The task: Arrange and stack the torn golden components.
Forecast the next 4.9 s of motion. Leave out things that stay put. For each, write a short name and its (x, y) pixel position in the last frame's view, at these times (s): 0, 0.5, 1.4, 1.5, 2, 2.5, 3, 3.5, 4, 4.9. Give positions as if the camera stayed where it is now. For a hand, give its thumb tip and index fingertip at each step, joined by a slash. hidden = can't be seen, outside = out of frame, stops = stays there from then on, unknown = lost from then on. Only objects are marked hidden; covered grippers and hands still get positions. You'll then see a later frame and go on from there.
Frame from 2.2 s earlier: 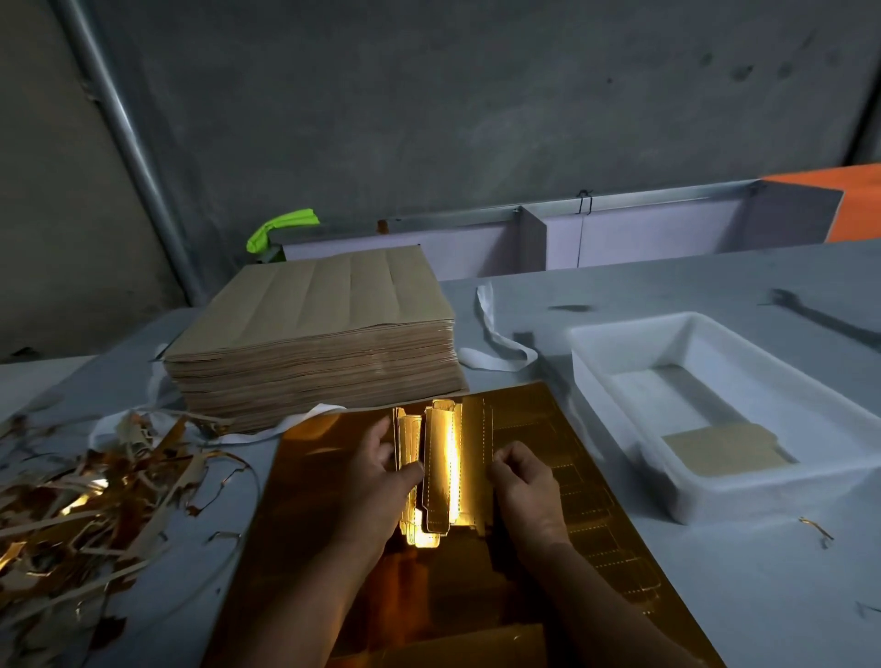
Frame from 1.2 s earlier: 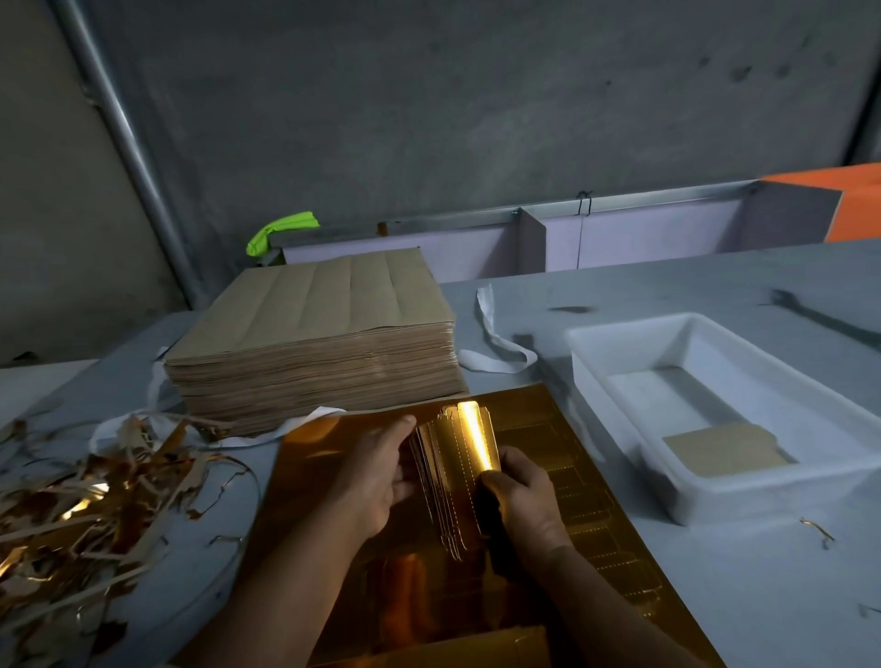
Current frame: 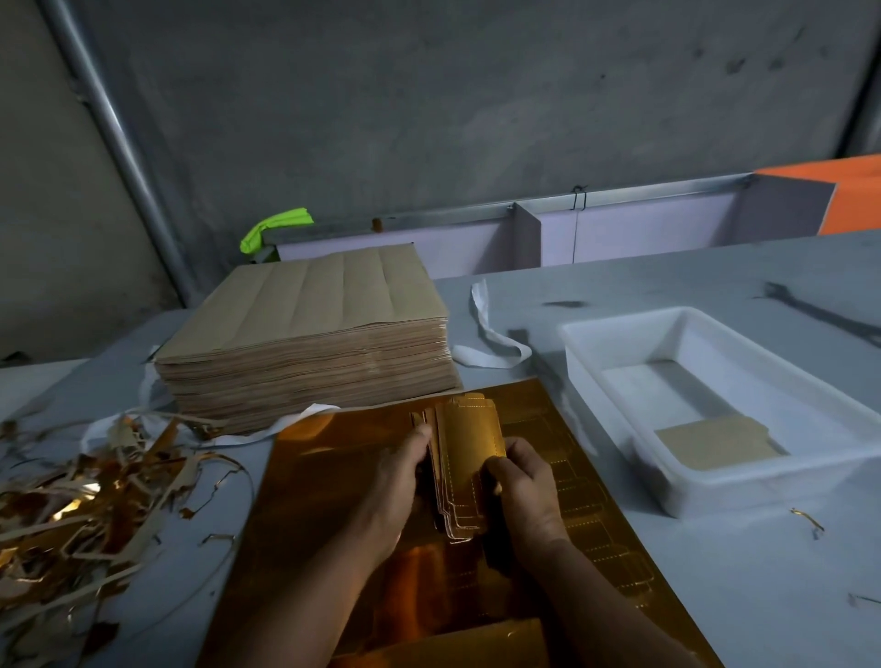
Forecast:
stack of golden die-cut cards: (463, 466) (424, 458) (410, 488) (417, 467) (361, 446) (423, 440) (421, 449) (391, 453) (390, 453) (404, 465)
left hand: (442, 425)/(451, 438) (415, 450)/(422, 440) (385, 431)/(402, 453) (342, 413)/(382, 440) (335, 442)/(353, 427) (388, 464)/(390, 424) (421, 455)/(418, 448) (385, 457)/(358, 432) (385, 457)/(363, 445) (387, 470)/(379, 464)
right hand: (488, 454)/(481, 453) (489, 431)/(487, 426) (456, 433)/(454, 444) (476, 426)/(475, 438) (525, 435)/(531, 444) (486, 444)/(490, 449) (474, 452)/(469, 457) (472, 451)/(462, 465) (439, 464)/(440, 476) (467, 427)/(459, 437)

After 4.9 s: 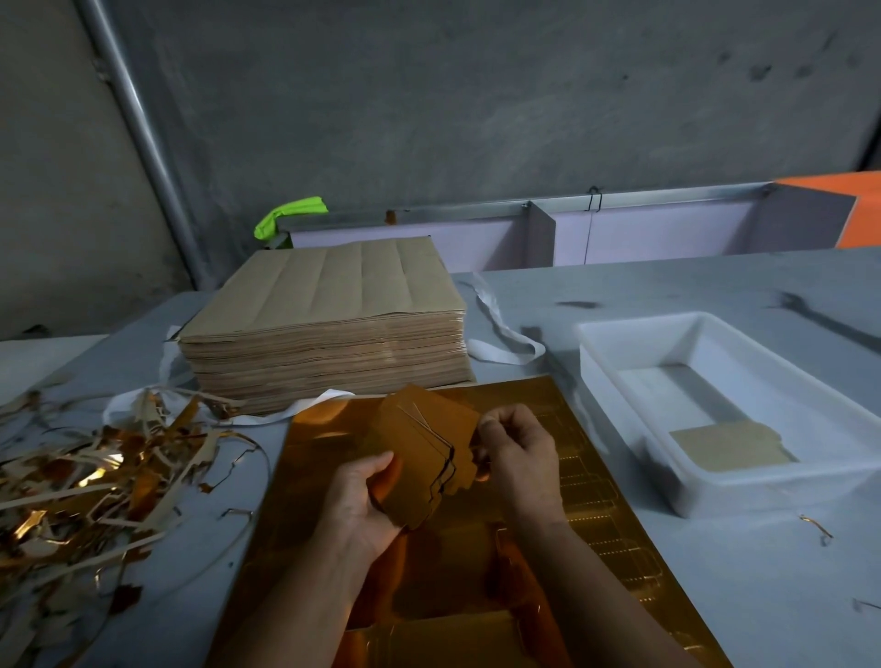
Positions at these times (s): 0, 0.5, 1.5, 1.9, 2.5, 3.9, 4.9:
stack of golden die-cut cards: (420, 452) (422, 454) (431, 464) (426, 481) (432, 500) (420, 465) (426, 464)
left hand: (404, 455)/(394, 450) (408, 461)/(402, 453) (397, 454)/(407, 452) (373, 429)/(416, 443) (441, 480)/(434, 460) (416, 456)/(390, 456) (422, 465)/(390, 457)
right hand: (484, 418)/(476, 427) (501, 412)/(499, 421) (482, 399)/(471, 378) (435, 418)/(422, 423) (384, 421)/(373, 407) (479, 438)/(474, 464) (490, 408)/(486, 426)

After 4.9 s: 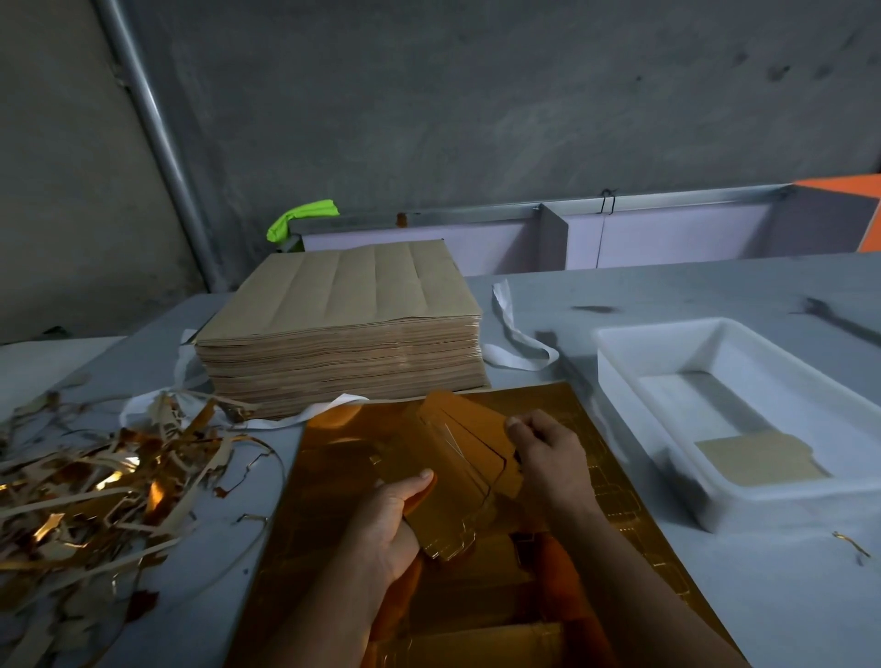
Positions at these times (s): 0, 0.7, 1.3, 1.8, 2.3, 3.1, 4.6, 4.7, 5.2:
stack of golden die-cut cards: (443, 472) (441, 479) (449, 479) (442, 492) (446, 495) (477, 453) (473, 434) (469, 439) (496, 467)
left hand: (439, 473)/(405, 463) (439, 477)/(416, 467) (387, 434)/(425, 446) (439, 459)/(436, 454) (455, 490)/(436, 468) (477, 471)/(459, 451) (464, 455)/(455, 433) (463, 455)/(463, 433) (476, 464)/(475, 444)
right hand: (509, 416)/(505, 435) (547, 413)/(563, 388) (487, 399)/(489, 398) (420, 410)/(430, 404) (465, 433)/(463, 423) (487, 469)/(478, 433) (482, 464)/(481, 430) (479, 465)/(477, 435) (527, 449)/(531, 433)

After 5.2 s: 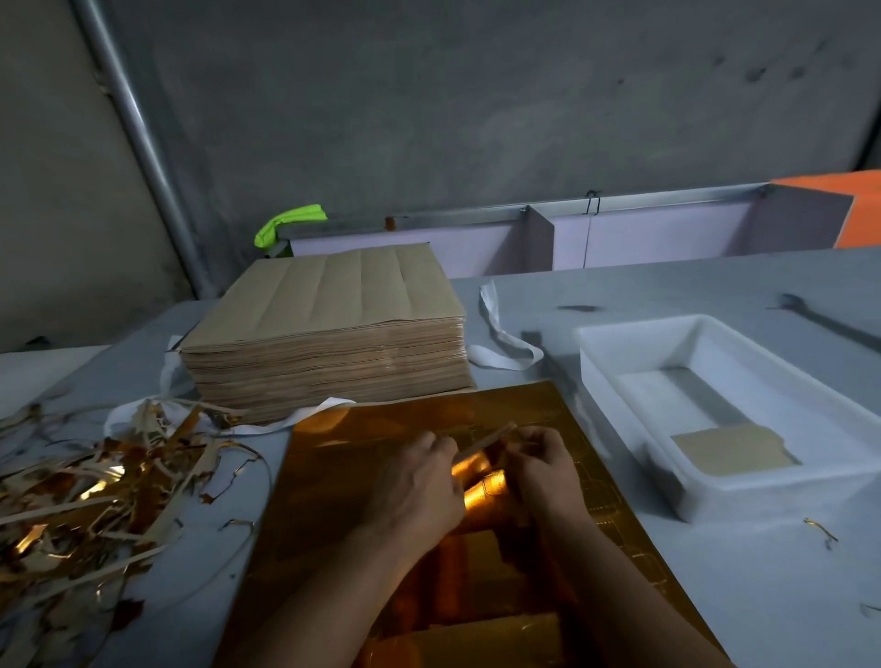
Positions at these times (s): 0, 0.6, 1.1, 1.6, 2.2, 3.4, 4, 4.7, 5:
stack of golden die-cut cards: (480, 466) (459, 434) (452, 456) (445, 466) (447, 470) (452, 464) (442, 441) (451, 448) (452, 446)
left hand: (460, 463)/(459, 443) (462, 457)/(448, 441) (435, 434)/(426, 411) (407, 469)/(395, 417) (416, 415)/(409, 414) (411, 437)/(406, 446) (431, 441)/(432, 423) (442, 467)/(440, 450) (443, 465)/(445, 447)
right hand: (511, 447)/(515, 431) (482, 439)/(480, 431) (476, 445)/(474, 418) (474, 462)/(459, 448) (470, 466)/(467, 428) (466, 434)/(483, 407) (459, 432)/(471, 398) (458, 462)/(455, 436) (461, 466)/(450, 439)

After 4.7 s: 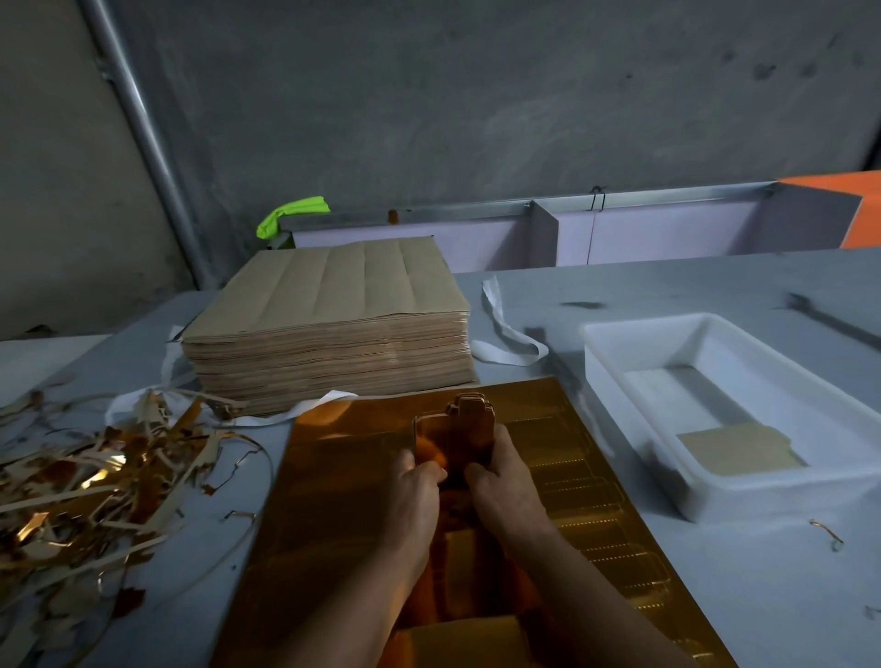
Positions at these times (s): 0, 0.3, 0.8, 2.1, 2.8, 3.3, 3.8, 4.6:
stack of golden die-cut cards: (454, 443) (455, 442) (474, 440) (451, 443) (456, 467) (452, 432) (431, 439) (445, 444)
left hand: (445, 462)/(442, 445) (445, 460)/(448, 442) (448, 459)/(445, 440) (435, 445)/(415, 439) (432, 476)/(420, 446) (425, 445)/(414, 431) (448, 438)/(434, 447) (462, 440)/(462, 445)
right hand: (461, 458)/(458, 431) (463, 462)/(454, 434) (484, 455)/(474, 435) (495, 443)/(509, 416) (504, 472)/(496, 454) (478, 467)/(471, 451) (471, 440)/(465, 442) (479, 443)/(469, 423)

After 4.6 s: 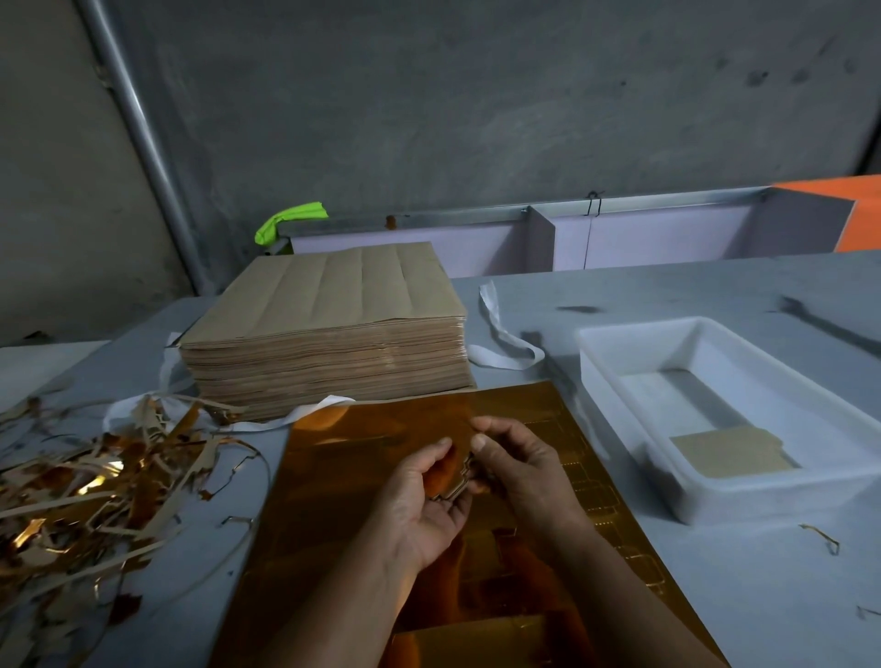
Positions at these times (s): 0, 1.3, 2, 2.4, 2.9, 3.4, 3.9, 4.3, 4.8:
stack of golden die-cut cards: (440, 448) (450, 434) (465, 440) (465, 443) (461, 429) (465, 445) (459, 454) (445, 459) (443, 473)
left hand: (458, 444)/(458, 449) (433, 429)/(430, 411) (436, 404)/(438, 378) (436, 403)/(437, 382) (455, 430)/(449, 419) (449, 458)/(451, 463) (443, 461)/(444, 442) (429, 462)/(428, 454) (423, 464)/(461, 483)
right hand: (475, 447)/(464, 427) (482, 453)/(479, 428) (485, 469)/(457, 444) (485, 473)/(464, 451) (489, 455)/(482, 431) (490, 460)/(479, 447) (488, 461)/(475, 448) (473, 457)/(459, 454) (474, 439)/(464, 440)

